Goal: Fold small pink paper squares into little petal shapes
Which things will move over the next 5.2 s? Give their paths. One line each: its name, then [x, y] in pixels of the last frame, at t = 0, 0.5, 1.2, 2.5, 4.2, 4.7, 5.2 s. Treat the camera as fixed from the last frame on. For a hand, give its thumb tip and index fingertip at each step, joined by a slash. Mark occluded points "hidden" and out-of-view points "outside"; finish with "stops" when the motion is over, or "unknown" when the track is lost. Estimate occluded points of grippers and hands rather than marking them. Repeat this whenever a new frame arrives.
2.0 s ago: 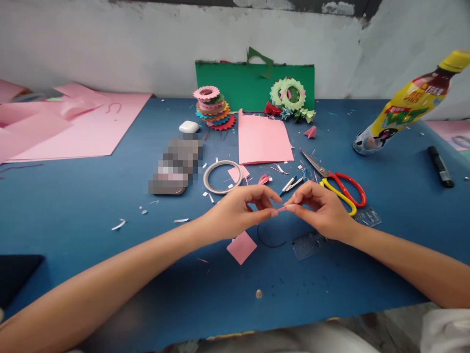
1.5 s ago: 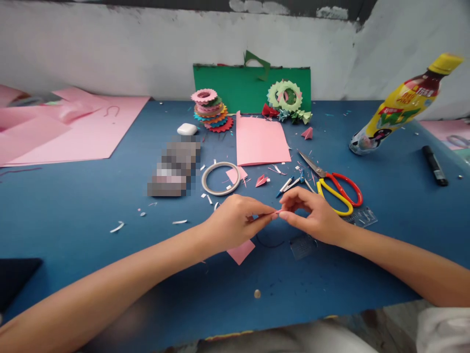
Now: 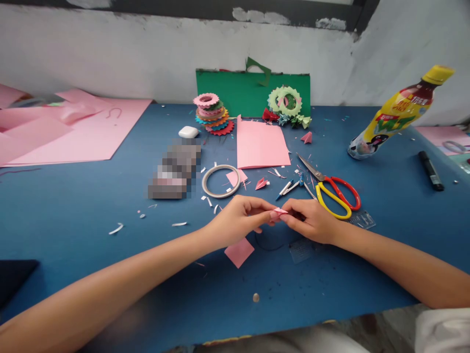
small folded pink paper petal: [280, 212] [266, 194] [259, 185] stops
left hand: [280, 213]/[282, 216] [266, 194]/[267, 195] [169, 143]/[177, 135] [167, 150]/[185, 144] [155, 154]/[178, 151] [156, 155]/[179, 152] [152, 152]/[174, 146]

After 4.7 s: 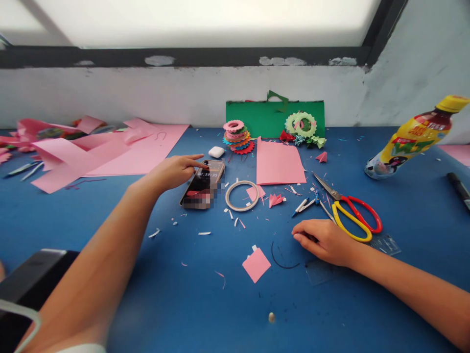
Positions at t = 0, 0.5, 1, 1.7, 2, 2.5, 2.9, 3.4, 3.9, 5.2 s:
small pink paper square: [256, 265] [256, 265] [256, 265] [256, 265] [256, 265] [259, 264] [266, 230] [286, 229] [291, 228] [291, 228]
left hand: [191, 171]/[208, 168] [189, 168]/[205, 163] [222, 177]/[205, 159] [251, 230]/[251, 213] [252, 286]/[267, 263] [253, 257]/[260, 266] [266, 234]/[267, 237] [283, 224]/[285, 222] [278, 226]/[289, 230] [281, 236]/[286, 236]
right hand: [298, 238]/[295, 238] [298, 238]/[295, 238] [298, 238]/[295, 238] [298, 238]/[294, 237] [298, 239]/[293, 236] [298, 238]/[293, 237] [297, 237]/[294, 236] [293, 230]/[291, 231] [300, 227]/[292, 229] [303, 229]/[292, 228]

